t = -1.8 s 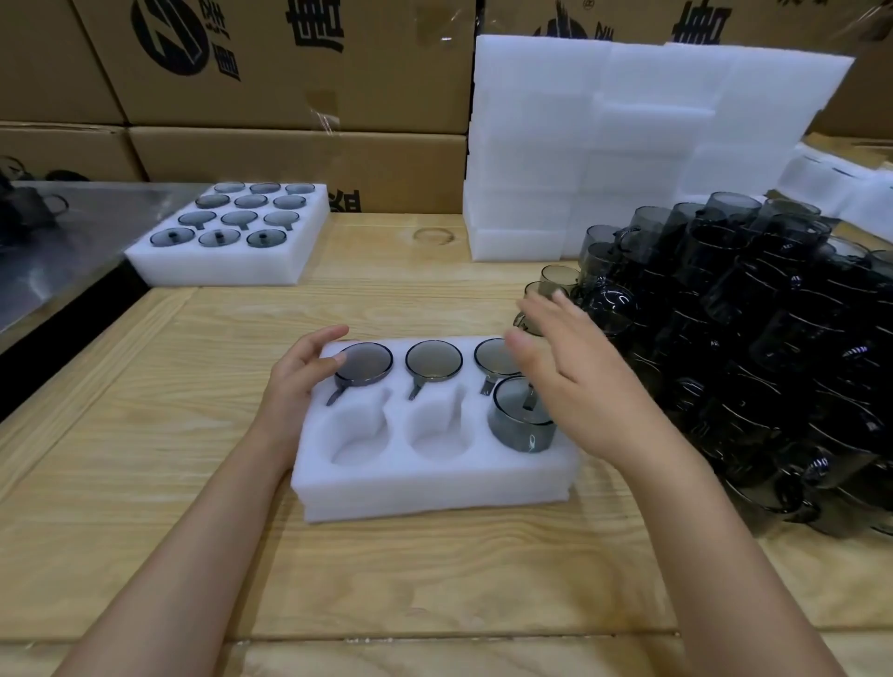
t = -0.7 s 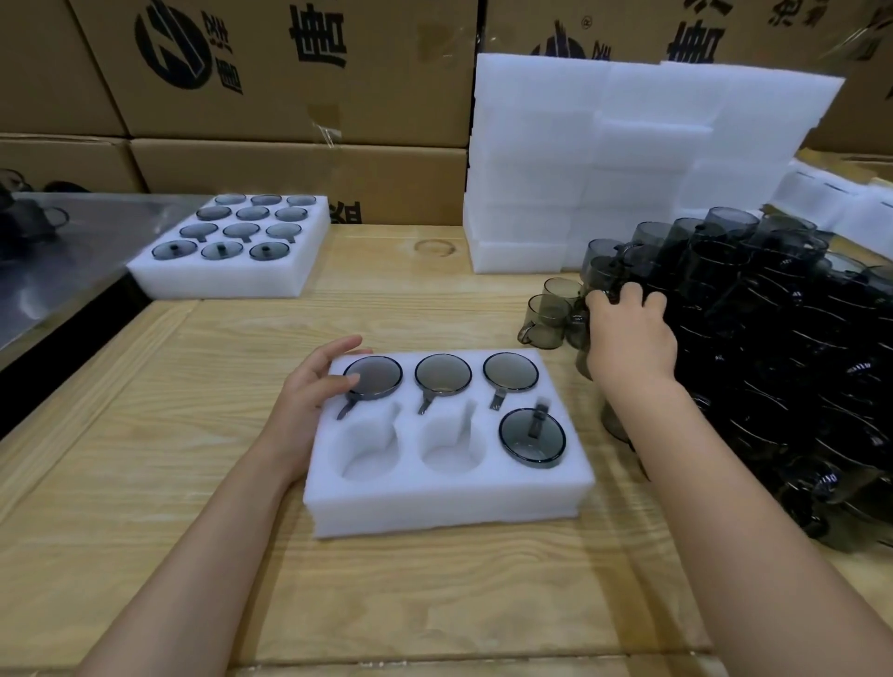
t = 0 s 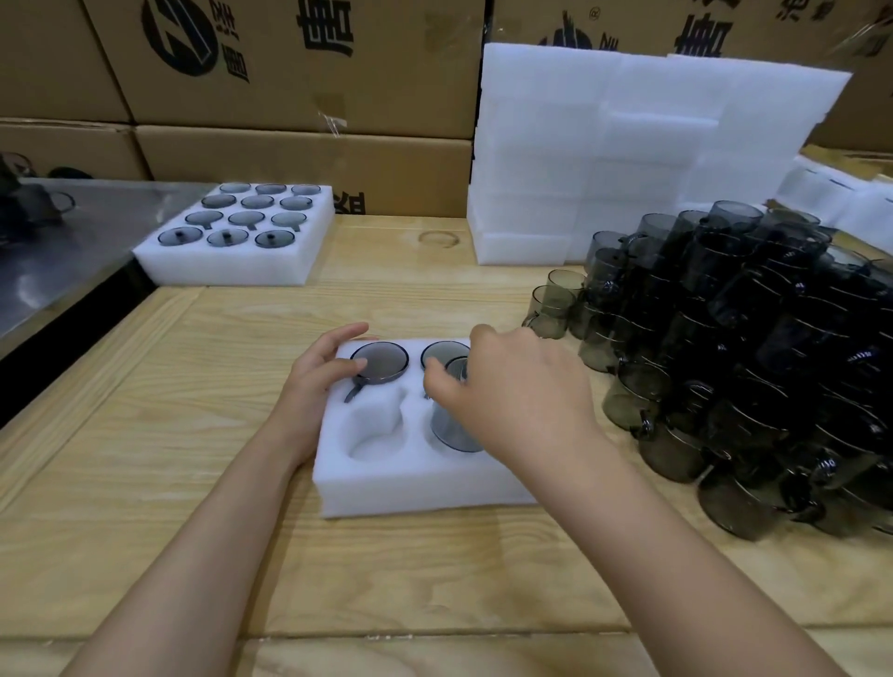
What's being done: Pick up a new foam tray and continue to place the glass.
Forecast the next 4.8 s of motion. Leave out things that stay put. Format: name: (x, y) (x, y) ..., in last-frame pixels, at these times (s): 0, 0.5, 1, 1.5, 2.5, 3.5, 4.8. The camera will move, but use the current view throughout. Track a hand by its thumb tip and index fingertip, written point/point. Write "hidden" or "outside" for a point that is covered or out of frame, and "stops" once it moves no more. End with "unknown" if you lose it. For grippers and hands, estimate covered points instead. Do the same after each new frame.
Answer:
smoky glass cup: (548, 313) (548, 313) (548, 313) (548, 313) (518, 319) (370, 413) (371, 417)
left hand: (362, 367)/(373, 326) (361, 367)/(372, 326) (362, 365)/(372, 326) (362, 358)/(366, 318) (367, 359)/(367, 323) (372, 359)/(368, 325) (372, 393)/(385, 327)
right hand: (434, 347)/(484, 361) (411, 352)/(462, 362) (388, 403)/(431, 340) (387, 375)/(414, 328) (492, 305)/(522, 305) (366, 433)/(386, 431) (368, 344)/(371, 324)

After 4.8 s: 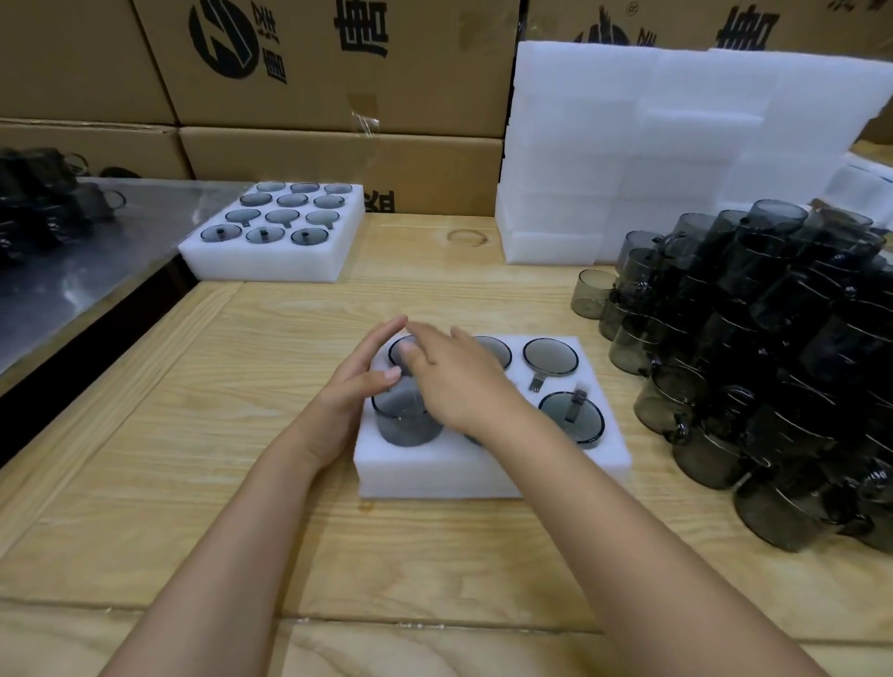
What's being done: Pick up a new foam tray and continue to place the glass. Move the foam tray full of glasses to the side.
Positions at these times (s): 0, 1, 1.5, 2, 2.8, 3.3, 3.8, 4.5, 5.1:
white foam tray: (488, 416) (488, 416) (491, 412) (459, 384) (339, 180) (310, 178) (290, 176) stops
white foam tray: (583, 73) (583, 73) (583, 73) (583, 73) (583, 73) (583, 73) (583, 73) (591, 13) (441, 305)
smoky glass cup: (571, 419) (571, 419) (571, 419) (531, 392) (386, 197) hidden hidden (327, 166) (327, 166)
smoky glass cup: (492, 416) (492, 416) (492, 416) (460, 382) (332, 173) (307, 167) (288, 163) stops
smoky glass cup: (406, 410) (410, 416) (399, 391) (387, 367) (282, 148) (262, 157) (249, 162) stops
left hand: (407, 387)/(418, 323) (409, 397)/(416, 317) (497, 431)/(485, 351) (500, 445)/(474, 383) (322, 223)/(317, 198) unknown
right hand: (403, 340)/(404, 321) (422, 372)/(421, 339) (553, 356)/(560, 332) (573, 354)/(557, 335) (504, 370)/(490, 390) unknown

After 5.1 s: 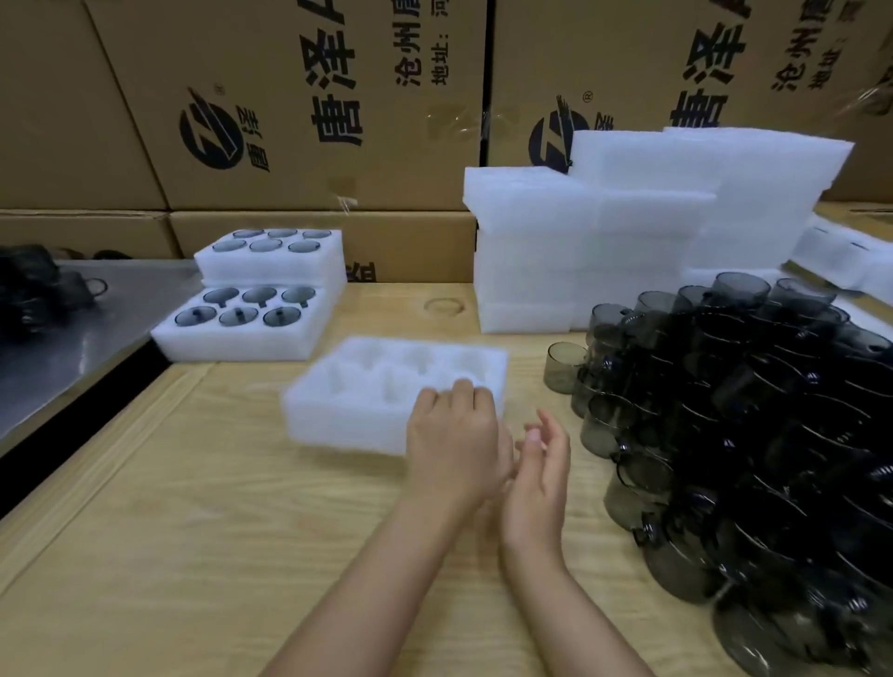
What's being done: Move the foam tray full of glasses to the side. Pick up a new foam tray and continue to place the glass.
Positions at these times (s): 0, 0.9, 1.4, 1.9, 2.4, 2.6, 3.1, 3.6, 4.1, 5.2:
white foam tray: (398, 395) (441, 484) (452, 517) (439, 525) stops
smoky glass cup: hidden hidden hidden (582, 417) (515, 419) (510, 432) (503, 455) (497, 457) stops
left hand: (491, 437)/(475, 433) (324, 422)/(332, 402) (353, 468)/(375, 408) (345, 473)/(371, 405) (350, 472)/(374, 403) (354, 468)/(374, 404) (351, 470)/(378, 408) (355, 469)/(380, 409) (356, 468)/(380, 410) (330, 457)/(354, 408)
right hand: (529, 429)/(530, 404) (531, 469)/(540, 461) (580, 403)/(594, 401) (590, 419)/(592, 407) (526, 407)/(542, 415) (513, 425)/(513, 388) (514, 455)/(482, 408) (453, 451)/(464, 403) (577, 459)/(598, 462) (568, 419)/(597, 393)

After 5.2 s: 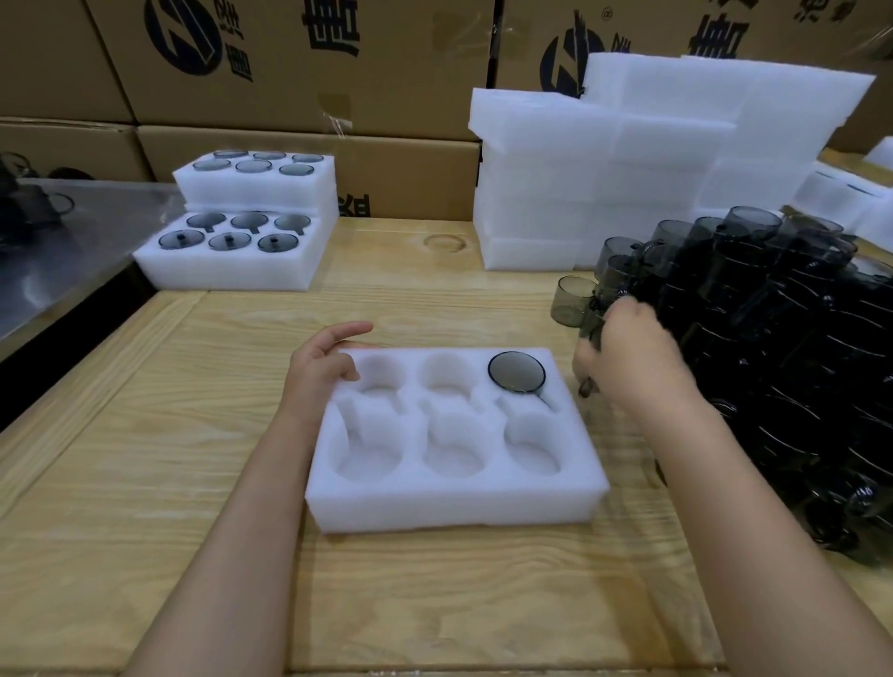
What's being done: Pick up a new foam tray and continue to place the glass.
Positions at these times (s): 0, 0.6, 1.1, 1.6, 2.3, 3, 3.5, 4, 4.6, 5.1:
smoky glass cup: (600, 357) (458, 354) (457, 366) (454, 372) (462, 370) stops
smoky glass cup: hidden hidden hidden hidden hidden (678, 247) (411, 294) (388, 361) (387, 374) (393, 370)
left hand: (347, 379)/(369, 330) (365, 376)/(381, 330) (365, 380)/(384, 333) (369, 377)/(391, 336) (367, 377)/(390, 335) (366, 379)/(389, 334) (347, 315)/(392, 333) (371, 319)/(394, 330) (374, 355)/(402, 342) (376, 354)/(390, 321)
right hand: (588, 341)/(615, 317) (437, 342)/(423, 321) (434, 374)/(419, 345) (399, 376)/(417, 330) (624, 256)/(641, 232) (699, 253)/(688, 261) (446, 307)/(442, 303) (417, 356)/(403, 359) (378, 410)/(382, 351) (425, 381)/(429, 393)

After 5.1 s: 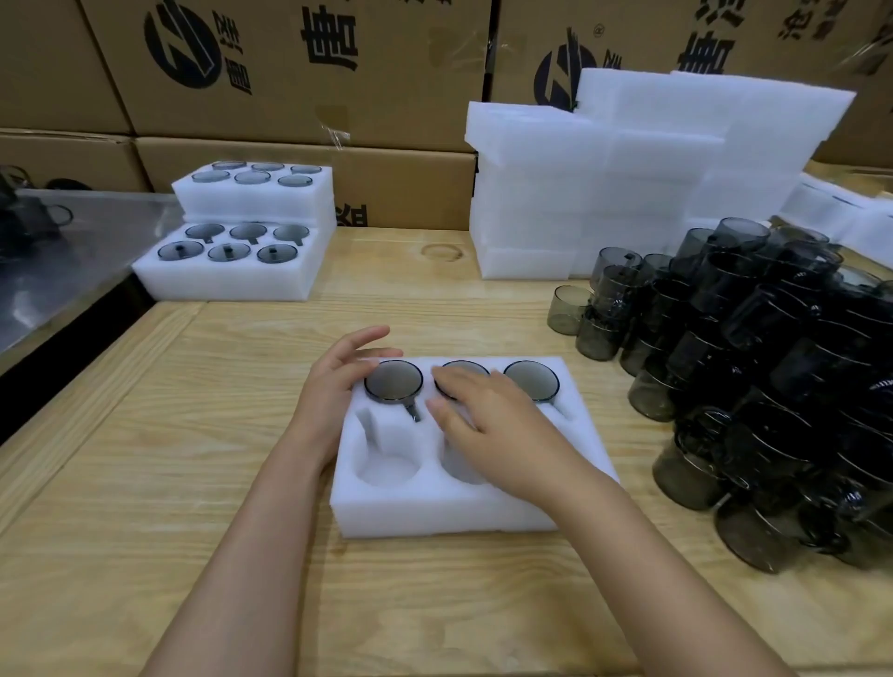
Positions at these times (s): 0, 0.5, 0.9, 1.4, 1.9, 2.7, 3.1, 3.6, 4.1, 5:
smoky glass cup: hidden (767, 443) (740, 448) (608, 430) (558, 434) (559, 447) (557, 453) (566, 452) (574, 452) (574, 452)
smoky glass cup: hidden hidden hidden hidden hidden hidden hidden hidden (863, 352) (551, 400)
right hand: (427, 392)/(430, 404) (763, 449)/(797, 424) (728, 467)/(751, 450) (583, 428)/(607, 448) (517, 442)/(523, 388) (515, 455)/(521, 377) (504, 378)/(508, 325) (505, 387)/(508, 348) (808, 365)/(844, 358) (595, 406)/(599, 415)

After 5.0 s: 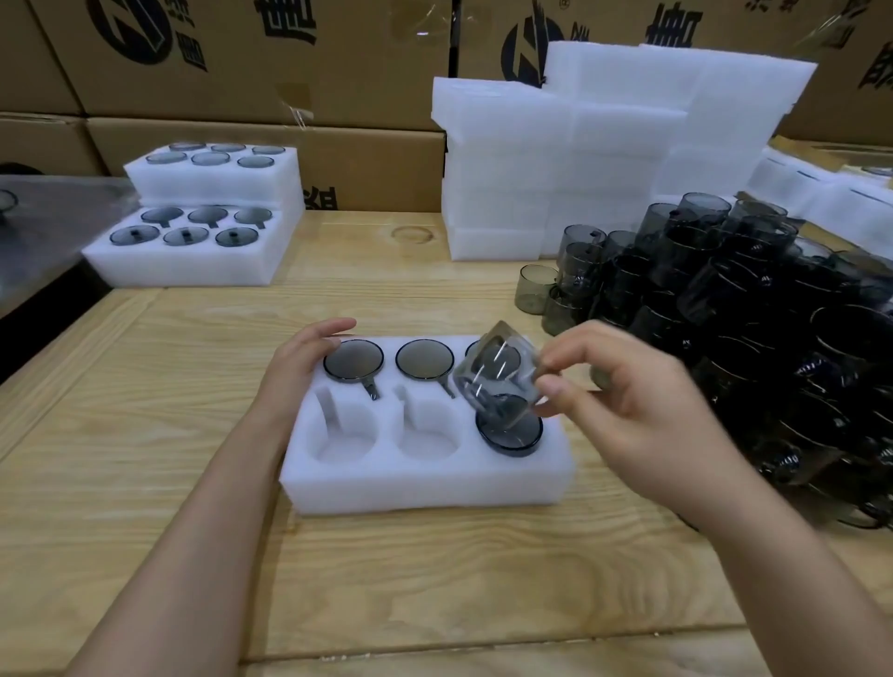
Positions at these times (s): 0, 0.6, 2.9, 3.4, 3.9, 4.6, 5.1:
smoky glass cup: (498, 374) (459, 402) (441, 428) stops
smoky glass cup: hidden hidden hidden hidden (404, 397) (370, 418) (353, 429)
right hand: (538, 377)/(538, 386) (459, 415)/(490, 398) unknown

